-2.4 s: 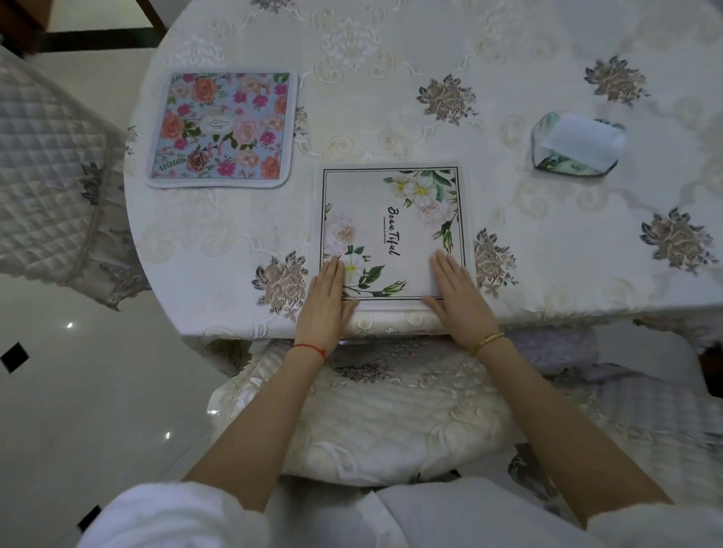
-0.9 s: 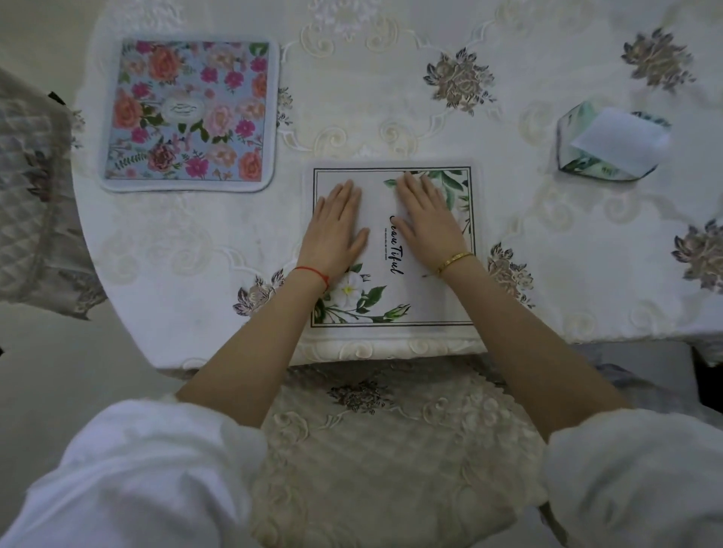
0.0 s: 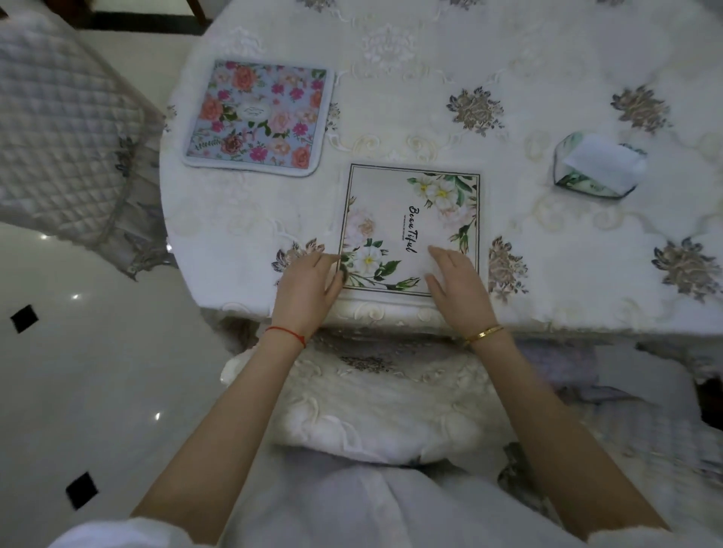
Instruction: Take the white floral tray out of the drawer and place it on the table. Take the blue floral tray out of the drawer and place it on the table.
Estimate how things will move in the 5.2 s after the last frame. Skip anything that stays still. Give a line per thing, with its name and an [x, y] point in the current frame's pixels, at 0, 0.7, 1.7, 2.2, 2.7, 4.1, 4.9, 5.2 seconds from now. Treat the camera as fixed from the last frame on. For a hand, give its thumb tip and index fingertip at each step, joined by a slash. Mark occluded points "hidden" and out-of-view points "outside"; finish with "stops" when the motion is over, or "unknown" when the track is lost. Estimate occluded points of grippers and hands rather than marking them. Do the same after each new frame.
left hand: [339, 271]/[336, 260] [98, 518]/[92, 494] outside outside outside outside outside outside
right hand: [428, 273]/[432, 248] [249, 395]/[241, 370] outside outside outside outside outside outside

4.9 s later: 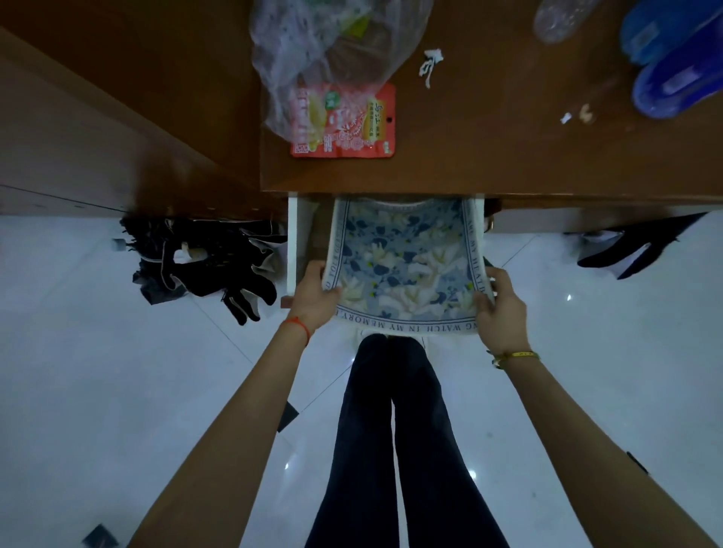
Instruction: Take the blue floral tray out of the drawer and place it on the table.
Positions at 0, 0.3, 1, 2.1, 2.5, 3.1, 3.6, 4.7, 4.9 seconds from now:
blue floral tray: [404, 262] [422, 305] outside hidden outside hidden hidden outside hidden
left hand: [337, 287]/[330, 270] [331, 344]/[326, 312] outside unknown
right hand: [482, 295]/[482, 273] [529, 354]/[527, 329] outside unknown

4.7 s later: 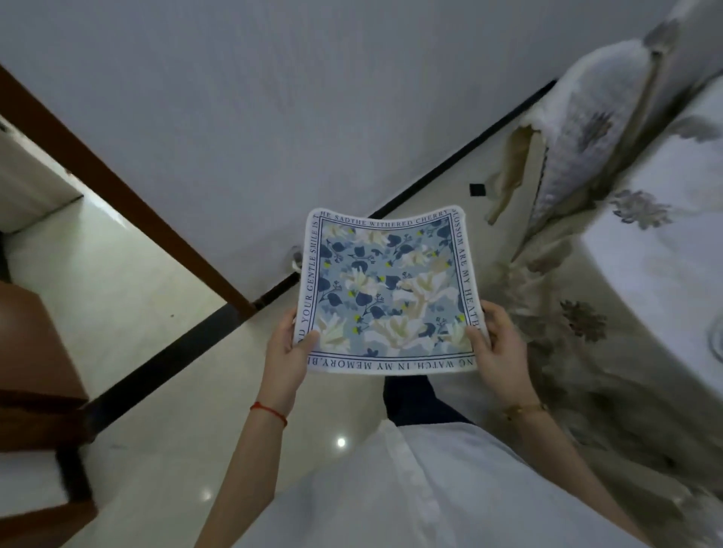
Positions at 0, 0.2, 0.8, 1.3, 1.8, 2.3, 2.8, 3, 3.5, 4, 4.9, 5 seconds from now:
blue floral tray: [389, 293] [418, 199] [508, 66] [581, 23] [683, 44] outside outside outside stops
left hand: [319, 331]/[316, 304] [350, 223]/[347, 199] [440, 67]/[447, 49] [523, 1]/outside [636, 7]/outside outside outside outside outside outside outside outside
right hand: [468, 326]/[472, 306] [491, 235]/[496, 216] [547, 105]/[562, 90] [580, 63]/[599, 52] [650, 78]/[673, 73] [722, 116]/outside [720, 171]/outside [710, 178]/[722, 189] [694, 191]/[708, 205] outside outside outside

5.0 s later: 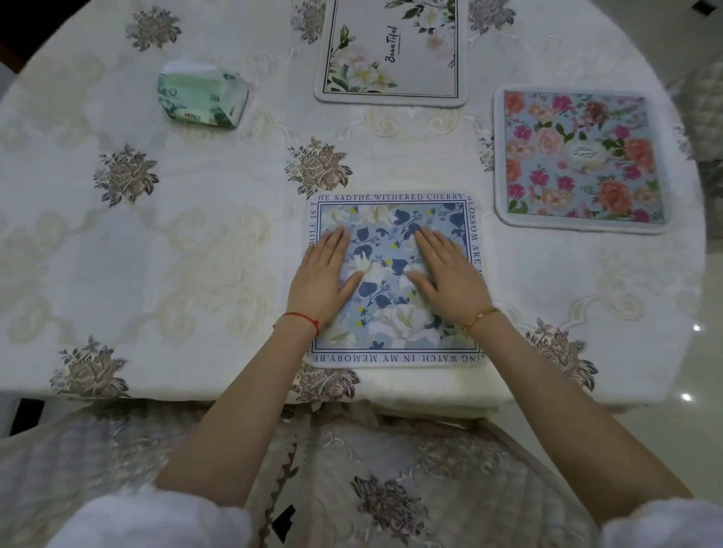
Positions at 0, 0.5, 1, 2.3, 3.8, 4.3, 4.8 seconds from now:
left hand: [361, 271]/[345, 232] [370, 328]/[360, 288] [339, 355]/[326, 315] [352, 314]/[336, 276] [344, 315]/[325, 274] [329, 365]/[317, 329] [339, 439]/[336, 410]
right hand: [411, 271]/[421, 233] [398, 321]/[404, 280] [457, 343]/[468, 305] [425, 317]/[442, 273] [440, 315]/[465, 271] [468, 363]/[482, 322] [513, 425]/[517, 392]

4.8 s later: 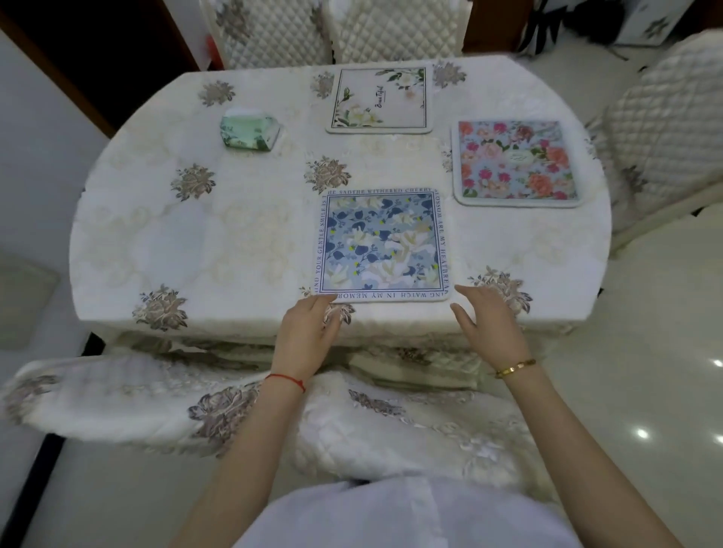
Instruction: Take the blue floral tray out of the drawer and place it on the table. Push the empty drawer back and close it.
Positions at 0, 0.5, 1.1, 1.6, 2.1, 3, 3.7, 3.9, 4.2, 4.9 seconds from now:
left hand: [337, 314]/[335, 298] [354, 363]/[355, 345] [457, 381]/[460, 369] [651, 445]/[653, 432] outside outside outside outside outside outside
right hand: [455, 307]/[459, 290] [510, 354]/[509, 335] [638, 486]/[646, 463] outside outside outside outside outside outside outside

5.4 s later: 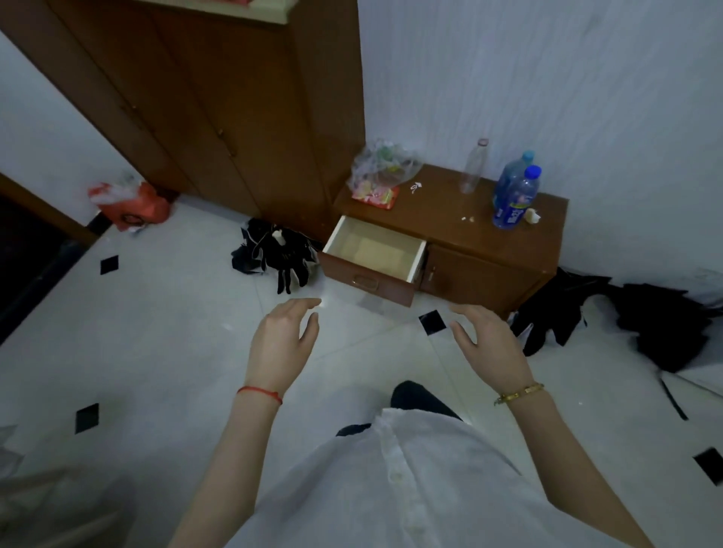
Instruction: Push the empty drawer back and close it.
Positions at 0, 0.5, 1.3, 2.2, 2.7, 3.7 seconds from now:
wooden drawer with white interior: [373, 259] [373, 259] [373, 259] [373, 253] [378, 243] [388, 239]
left hand: [311, 317]/[315, 303] [299, 208]/[304, 201] [318, 226]/[323, 222] [341, 259]/[342, 252] [349, 249]/[351, 241] [366, 243]/[364, 245]
right hand: [455, 325]/[454, 314] [405, 218]/[405, 214] [381, 251]/[385, 252] [373, 270]/[384, 269] [381, 260]/[386, 259] [386, 249]/[389, 254]

